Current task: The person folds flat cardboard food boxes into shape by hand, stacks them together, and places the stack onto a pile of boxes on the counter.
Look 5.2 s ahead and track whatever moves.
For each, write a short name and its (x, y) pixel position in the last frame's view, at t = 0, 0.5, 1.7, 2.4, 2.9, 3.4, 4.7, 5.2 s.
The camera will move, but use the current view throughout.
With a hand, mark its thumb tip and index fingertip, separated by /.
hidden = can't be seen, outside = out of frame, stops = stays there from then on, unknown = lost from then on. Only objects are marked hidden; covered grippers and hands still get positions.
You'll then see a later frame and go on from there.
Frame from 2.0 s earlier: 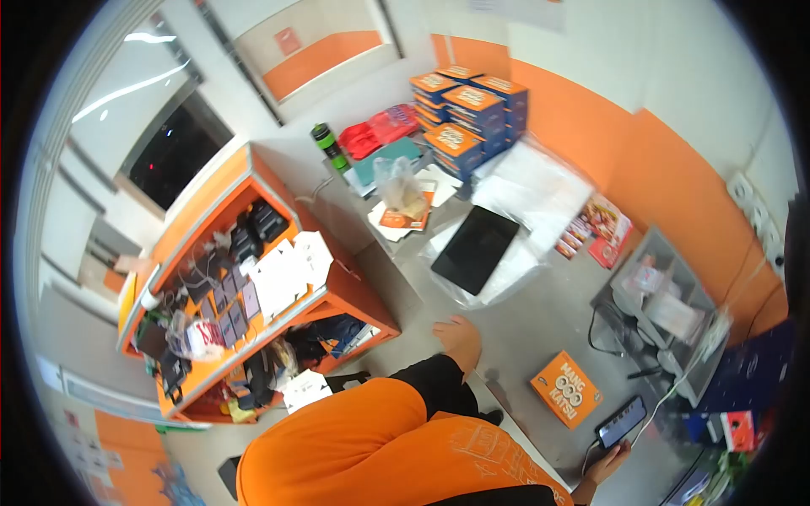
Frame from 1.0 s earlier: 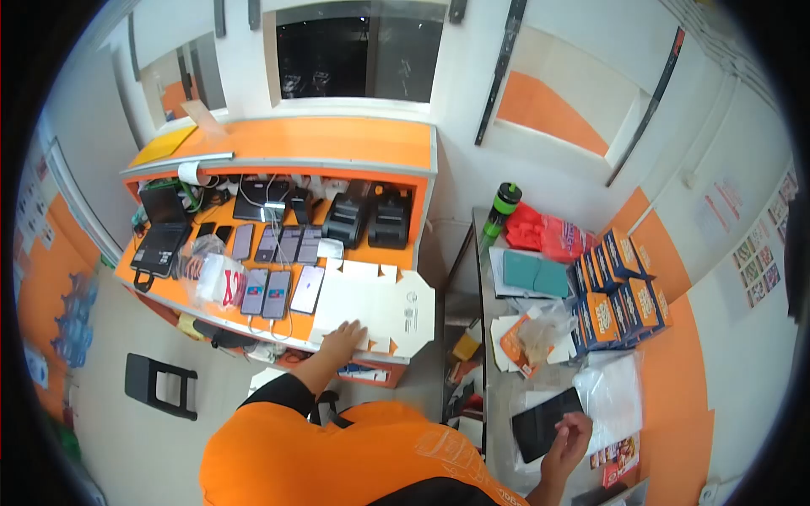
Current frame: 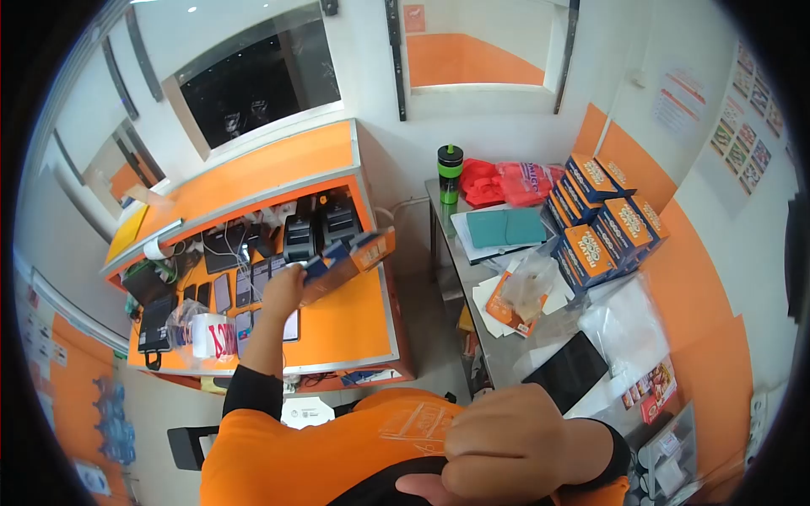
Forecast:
orange and blue foldable food box: (344, 263) (369, 245) (586, 435) (583, 455) (586, 463) outside outside outside
flat white cardboard box blanks: (344, 266) (398, 245) (623, 476) outside stops
left hand: (303, 274)/(299, 275) (302, 223)/(302, 217) (557, 474)/(559, 471) (577, 473)/(571, 470) (584, 486)/(578, 485) outside outside outside
right hand: (410, 483)/(458, 479) (535, 426)/(537, 430) outside outside outside outside outside outside

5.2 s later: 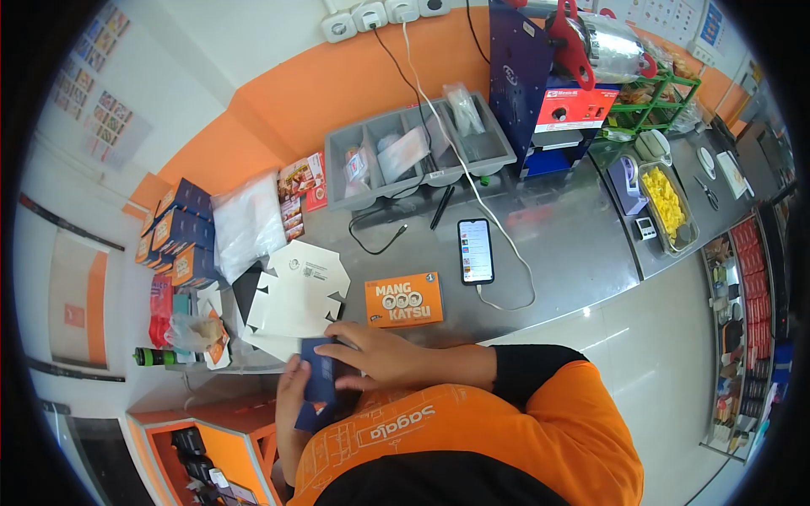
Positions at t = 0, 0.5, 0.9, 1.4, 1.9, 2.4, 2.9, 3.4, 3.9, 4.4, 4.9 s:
orange and blue foldable food box: (319, 377) (297, 350) (294, 348) (303, 353) (317, 361) (329, 325) (331, 390) (331, 389) (331, 393) stops
left hand: (303, 361)/(309, 355) (291, 354)/(290, 339) (311, 358)/(295, 334) (330, 354)/(316, 338) (354, 355)/(338, 333) (351, 395)/(347, 354) (323, 427)/(323, 415) (325, 394)/(336, 392) (332, 401)/(339, 399) (338, 407)/(343, 401) (338, 415)/(348, 404)
right hand: (343, 382)/(319, 353) (347, 394)/(317, 367) (346, 379)/(327, 361) (358, 381)/(342, 362) (359, 377)/(338, 359) (367, 277)/(363, 263) (329, 354)/(324, 353) (343, 388)/(332, 363) (340, 383)/(329, 365) (347, 394)/(339, 389) (348, 401)/(325, 394)

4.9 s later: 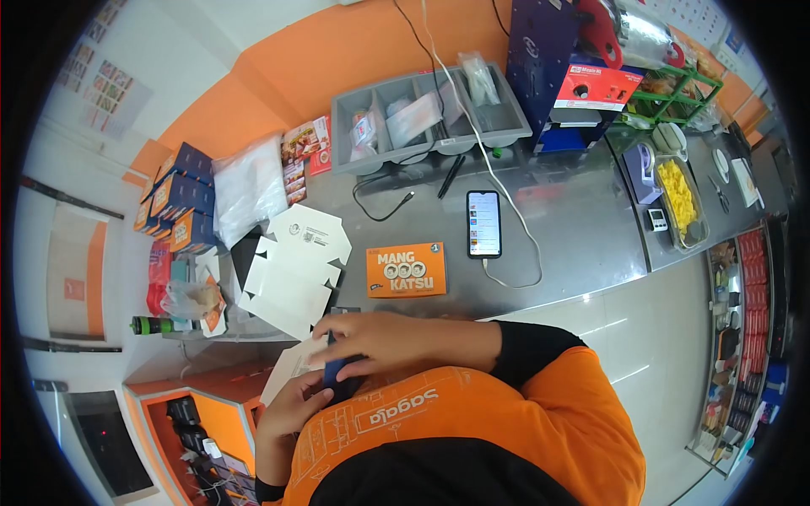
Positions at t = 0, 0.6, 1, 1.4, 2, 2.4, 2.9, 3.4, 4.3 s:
orange and blue foldable food box: (323, 369) (260, 340) (266, 340) (267, 283) (281, 303) (280, 319) (277, 304) (295, 297) (266, 331)
left hand: (332, 390)/(343, 379) (221, 369)/(229, 346) (230, 358)/(228, 336) (260, 330)/(247, 305) (258, 333)/(256, 308) (294, 340)/(276, 311) (272, 347)/(251, 306) (278, 329)/(265, 291) (288, 347)/(269, 327)
right hand: (343, 376)/(319, 368) (506, 229)/(493, 230) (470, 229)/(473, 206) (321, 362)/(289, 328) (356, 351)/(324, 337) (338, 354)/(316, 320) (354, 371)/(329, 352) (350, 377)/(335, 357) (342, 359)/(307, 350)

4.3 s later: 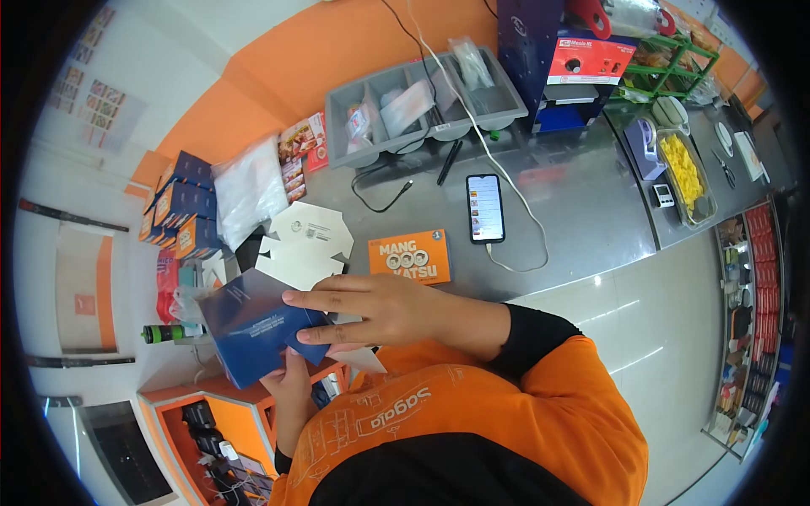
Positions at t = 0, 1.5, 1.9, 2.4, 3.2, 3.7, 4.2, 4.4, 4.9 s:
orange and blue foldable food box: (263, 326) (284, 275) (290, 274) (217, 306) (184, 394) (211, 414) (229, 411) (242, 399) (242, 379)
left hand: (289, 342)/(269, 323) (340, 333)/(325, 294) (291, 338)/(221, 279) (262, 365)/(212, 347) (217, 436)/(193, 423) (213, 441)/(212, 444) (289, 428)/(264, 433) (274, 419)/(219, 405) (238, 397)/(237, 396)
right hand: (340, 351)/(300, 343) (332, 275)/(319, 224) (332, 271)/(289, 248) (303, 335)/(263, 340) (265, 398)/(262, 417) (252, 414)/(245, 429) (253, 400)/(235, 410) (254, 387)/(224, 390) (256, 383)/(230, 345)

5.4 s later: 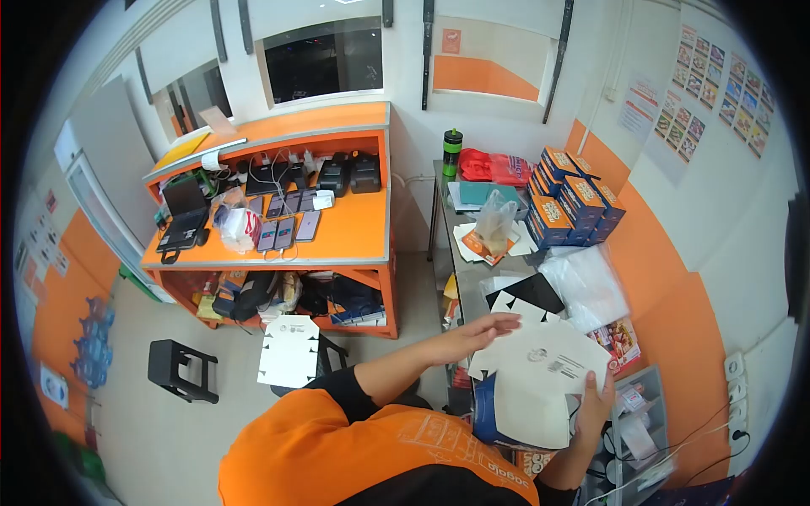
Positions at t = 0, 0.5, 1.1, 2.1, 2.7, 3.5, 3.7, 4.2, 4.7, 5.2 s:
orange and blue foldable food box: (532, 392) (533, 401) (532, 425) (535, 458) (536, 464) (563, 463) (555, 456) (545, 451) (567, 452) (572, 459)
left hand: (501, 328)/(520, 322) (537, 370)/(542, 350) (556, 385)/(552, 387) (567, 417)/(573, 421) (569, 437)/(565, 434) (571, 415)/(575, 412) (538, 422)/(548, 423) (541, 435)/(547, 421) (542, 441)/(555, 404) (540, 445)/(557, 414)
right hand: (592, 371)/(596, 361) (577, 385)/(575, 379) (588, 435)/(595, 407) (588, 460)/(588, 448) (576, 457)/(582, 446) (592, 483)/(599, 471) (559, 487)/(564, 477) (543, 473)/(566, 469) (568, 488)/(600, 485) (569, 492)/(612, 485)

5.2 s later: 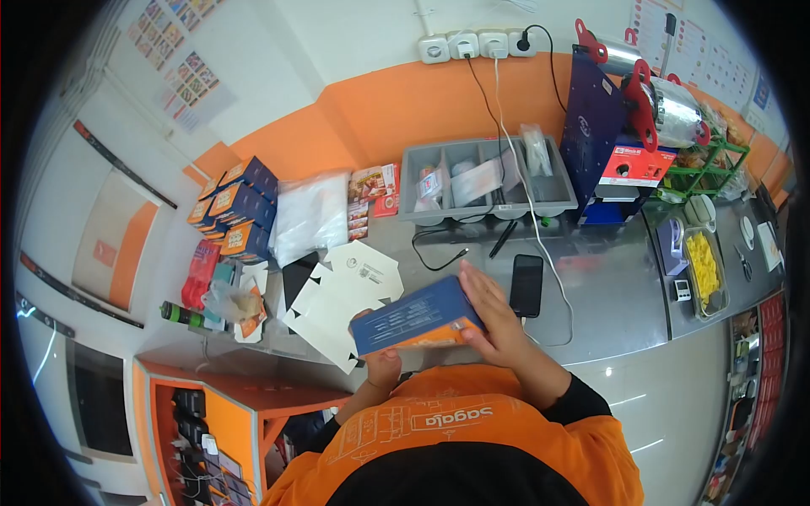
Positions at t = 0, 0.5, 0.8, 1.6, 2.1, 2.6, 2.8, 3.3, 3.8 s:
orange and blue foldable food box: (418, 320) (426, 316) (432, 314) (443, 314) stops
left hand: (393, 351)/(375, 316) (386, 328)/(379, 307) (392, 322)/(388, 310) (404, 324)/(396, 303) (400, 312)/(411, 306) (397, 310)/(408, 298) (396, 310)/(407, 299) (426, 352)/(427, 310) (434, 342)/(433, 301)
right hand: (455, 335)/(465, 276) (453, 338)/(484, 272) (459, 324)/(491, 264) (479, 297)/(488, 264) (475, 297)/(480, 283) (473, 298)/(480, 279) (472, 299)/(481, 276) (463, 346)/(446, 303) (462, 338)/(441, 312)

